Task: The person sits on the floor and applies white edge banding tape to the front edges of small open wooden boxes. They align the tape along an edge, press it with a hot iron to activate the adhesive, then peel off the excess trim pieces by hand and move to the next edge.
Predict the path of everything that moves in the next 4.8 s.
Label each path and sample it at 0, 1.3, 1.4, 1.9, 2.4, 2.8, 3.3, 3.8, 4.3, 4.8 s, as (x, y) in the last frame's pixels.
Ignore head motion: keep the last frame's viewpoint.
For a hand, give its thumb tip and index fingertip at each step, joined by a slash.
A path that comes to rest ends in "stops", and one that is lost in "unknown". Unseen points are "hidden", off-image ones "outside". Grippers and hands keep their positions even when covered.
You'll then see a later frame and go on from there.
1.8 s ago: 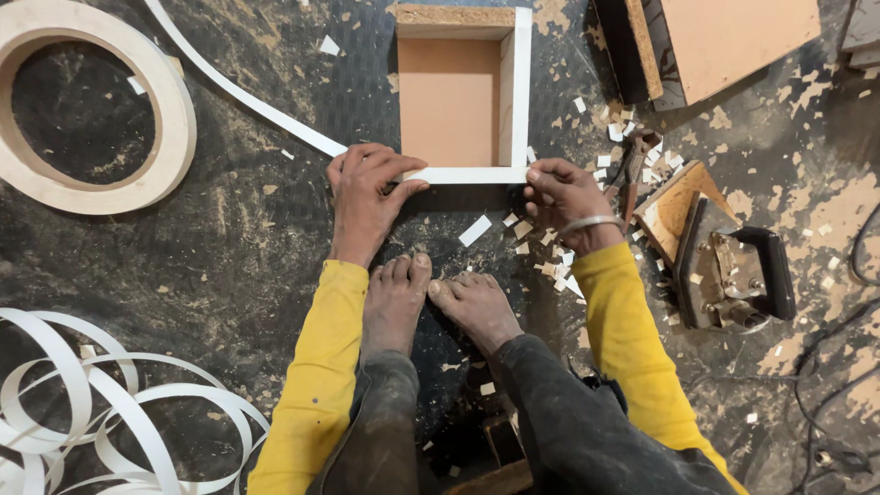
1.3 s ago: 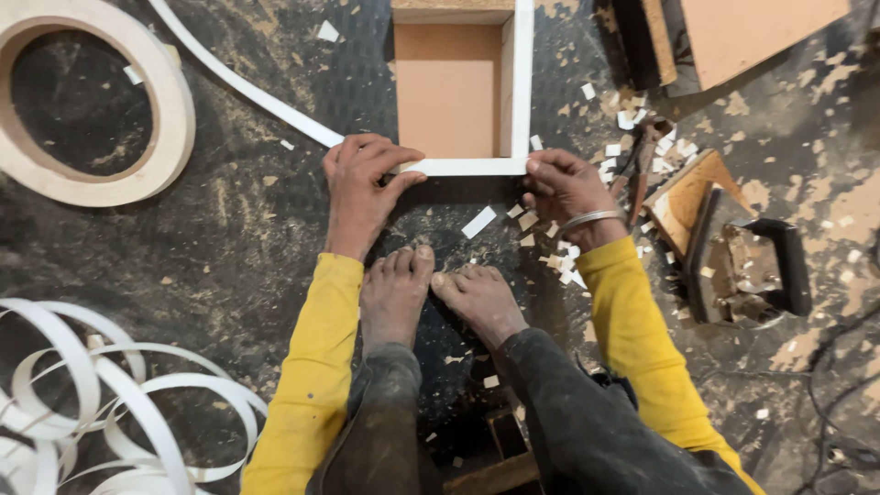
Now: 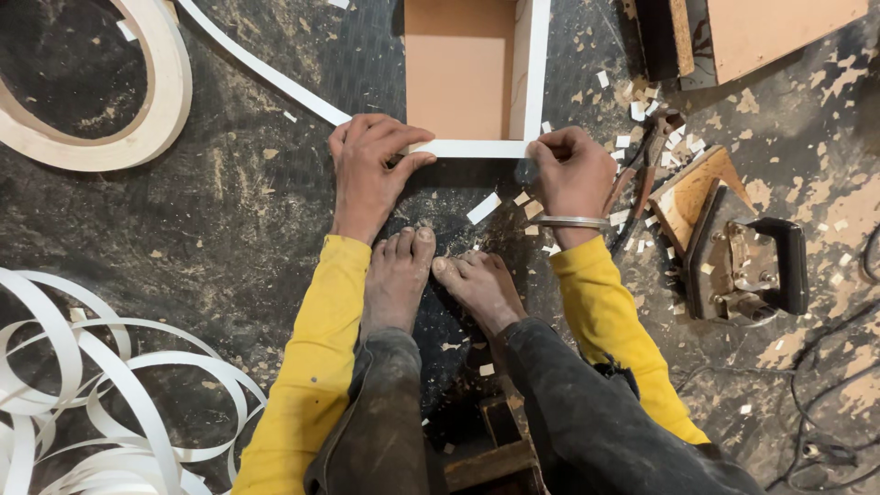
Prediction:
small open wooden box: (470, 71) (471, 66) (473, 74) (466, 85) (479, 116) (472, 119) (468, 123) (476, 121) (467, 124) (469, 118)
white edge banding strip from the roll: (268, 74) (267, 79) (259, 81) (239, 114) (263, 101) (260, 99) (207, 85) (283, 76) (194, 103) (177, 87)
left hand: (434, 160)/(426, 137) (437, 155)/(429, 134) (436, 155)/(429, 135) (418, 167)/(422, 136) (430, 125)/(423, 103) (399, 86)/(411, 81) (371, 187)/(368, 175) (418, 187)/(405, 179) (385, 180)/(384, 178) (388, 176)/(385, 172)
right hand: (539, 145)/(545, 144) (555, 138)/(553, 136) (570, 121)/(564, 116) (468, 187)/(466, 168) (452, 215)/(456, 199) (441, 211)/(437, 187) (421, 229)/(388, 188) (419, 235)/(406, 205) (417, 228)/(390, 187) (419, 228)/(390, 185)

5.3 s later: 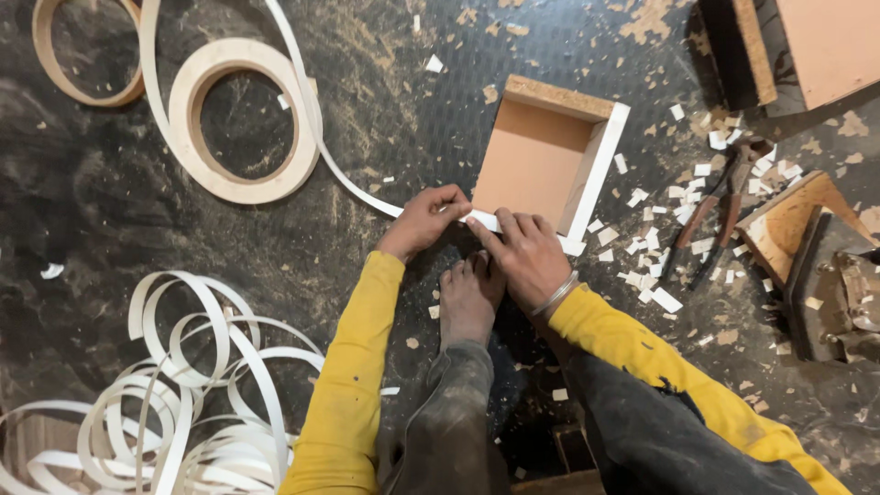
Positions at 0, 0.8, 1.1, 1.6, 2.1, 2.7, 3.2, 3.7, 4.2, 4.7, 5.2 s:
small open wooden box: (547, 158) (575, 150) (571, 197) (581, 197) (571, 196) (582, 181) (596, 174) (573, 154) (544, 114) (548, 130) (545, 133)
clothes iron with black handle: (839, 292) (839, 292) (839, 292) (861, 296) (676, 182) (653, 252) (722, 313) (850, 264) (843, 274) stops
white edge banding strip from the roll: (327, 158) (427, 110) stops
left hand: (473, 205)/(467, 210) (523, 138)/(525, 70) (502, 209)/(487, 177) (528, 202)/(504, 162) (531, 200)/(508, 159) (532, 182)/(508, 141) (548, 159)/(529, 115) (569, 81)/(599, 46) (553, 149)/(538, 130) (535, 143)/(517, 167) (520, 133)/(515, 175)
right hand: (498, 253)/(474, 216) (569, 257)/(544, 240) (524, 307)/(509, 288) (524, 314)/(511, 298) (701, 122)/(732, 119) (659, 213)/(704, 202) (736, 295)/(763, 291) (847, 224)/outside (581, 130)/(632, 97) (579, 122)/(621, 89) (576, 119)/(619, 87)

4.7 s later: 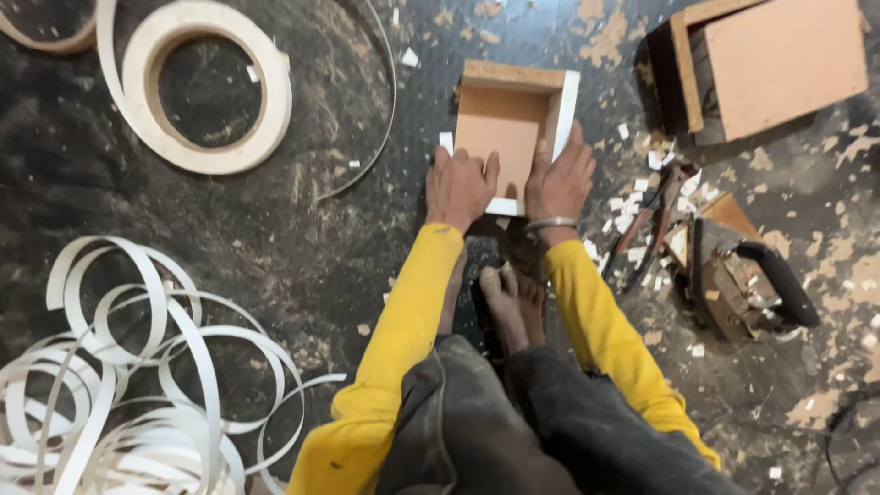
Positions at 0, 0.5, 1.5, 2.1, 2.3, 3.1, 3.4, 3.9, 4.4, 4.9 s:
left hand: (499, 148)/(480, 170) (486, 137)/(477, 177) (487, 151)/(476, 174) (485, 149)/(475, 174) (484, 150)/(475, 177) (506, 153)/(486, 176) (579, 171)/(543, 165) (571, 170)/(537, 163) (459, 168)/(457, 155) (447, 191)/(460, 176)
right hand: (539, 133)/(579, 109) (538, 130)/(577, 106) (559, 220)/(566, 222) (562, 216)/(564, 218) (562, 214)/(566, 221) (561, 221)/(569, 218) (567, 221)/(574, 217) (563, 243)/(564, 237) (617, 211)/(630, 228) (508, 228)/(515, 202)

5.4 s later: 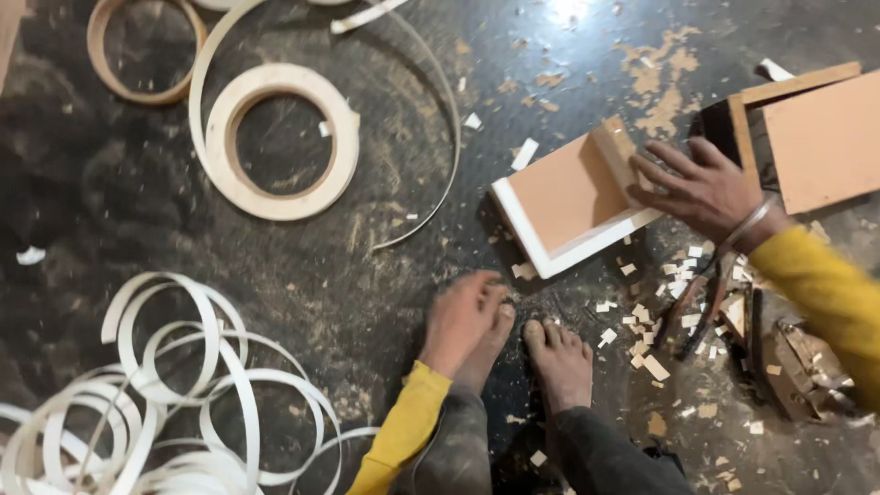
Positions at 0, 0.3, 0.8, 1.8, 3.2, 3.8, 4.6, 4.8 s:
small open wooden box: (575, 195) (589, 148) (591, 183) (556, 202) stops
white edge banding strip from the roll: (455, 131) (458, 124) (461, 148) (417, 172) (338, 209) (349, 239) stops
left hand: (494, 282)/(492, 271) (398, 243)/(391, 227) (514, 248)/(507, 230) (521, 327)/(509, 294) (518, 330)/(525, 303) (551, 276)/(554, 256) (549, 280)/(548, 270) (552, 282)/(549, 271)
right hand: (666, 205)/(627, 189) (636, 210)/(624, 191) (547, 259)/(555, 243) (556, 324)/(544, 296) (613, 309)/(609, 284) (581, 280)/(580, 258) (581, 288)/(587, 266) (583, 289)/(586, 267)

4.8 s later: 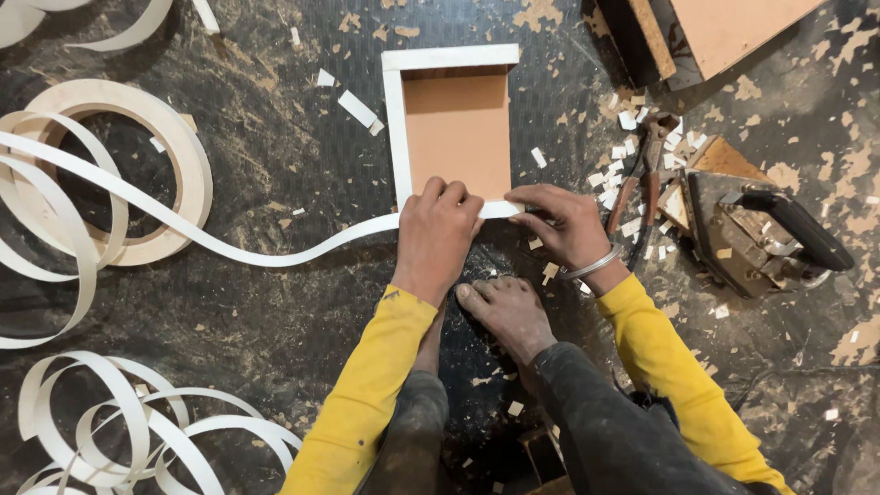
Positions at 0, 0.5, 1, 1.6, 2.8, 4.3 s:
clothes iron with black handle: (759, 237) (759, 237) (759, 237) (701, 232) (525, 218) (460, 204)
white edge banding strip from the roll: (241, 256) (240, 254) (243, 255) (248, 255) (231, 251) (191, 240)
left hand: (480, 223)/(473, 213) (474, 225)/(474, 204) (470, 219)/(472, 204) (468, 219)/(475, 200) (433, 226)/(427, 206) (381, 226)/(373, 216)
right hand: (517, 219)/(512, 196) (516, 222)/(514, 199) (483, 299)/(465, 279) (472, 308)/(458, 286) (508, 206)/(547, 197) (453, 214)/(491, 193)

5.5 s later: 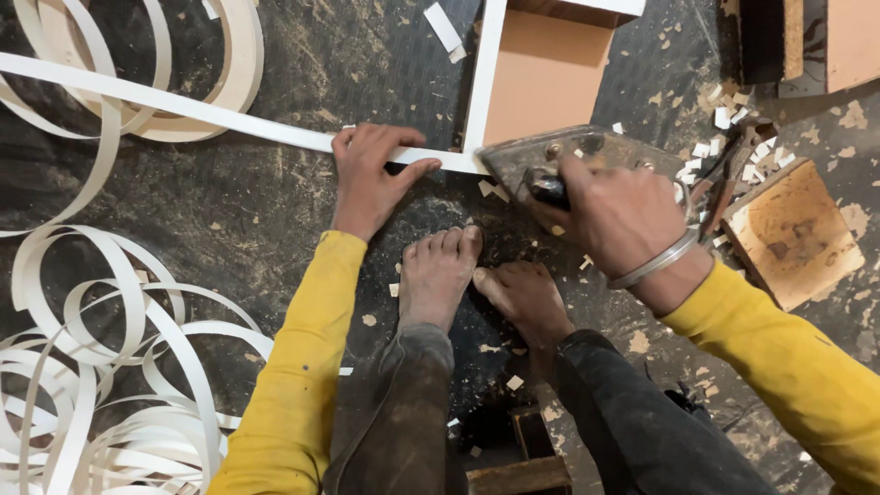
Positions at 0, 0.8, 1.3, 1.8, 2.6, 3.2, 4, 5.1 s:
clothes iron with black handle: (571, 176) (557, 174) (538, 175) (649, 228) (819, 278) stops
white edge banding strip from the roll: (227, 120) (240, 124) (244, 128) (253, 133) (241, 118) (279, 130) (249, 114) (258, 127)
left hand: (437, 166)/(420, 147) (464, 159)/(422, 153) (450, 157)/(414, 154) (450, 165)/(411, 161) (454, 169)/(430, 137) (499, 89)/(471, 81) (462, 60)/(454, 79) (454, 61)/(449, 81)
right hand: (531, 202)/(571, 173) (525, 207)/(565, 183) (499, 209)/(537, 178) (643, 238)/(657, 220) (522, 226)/(520, 199) (505, 188)/(506, 169) (522, 121)/(545, 95) (484, 118)/(500, 114)

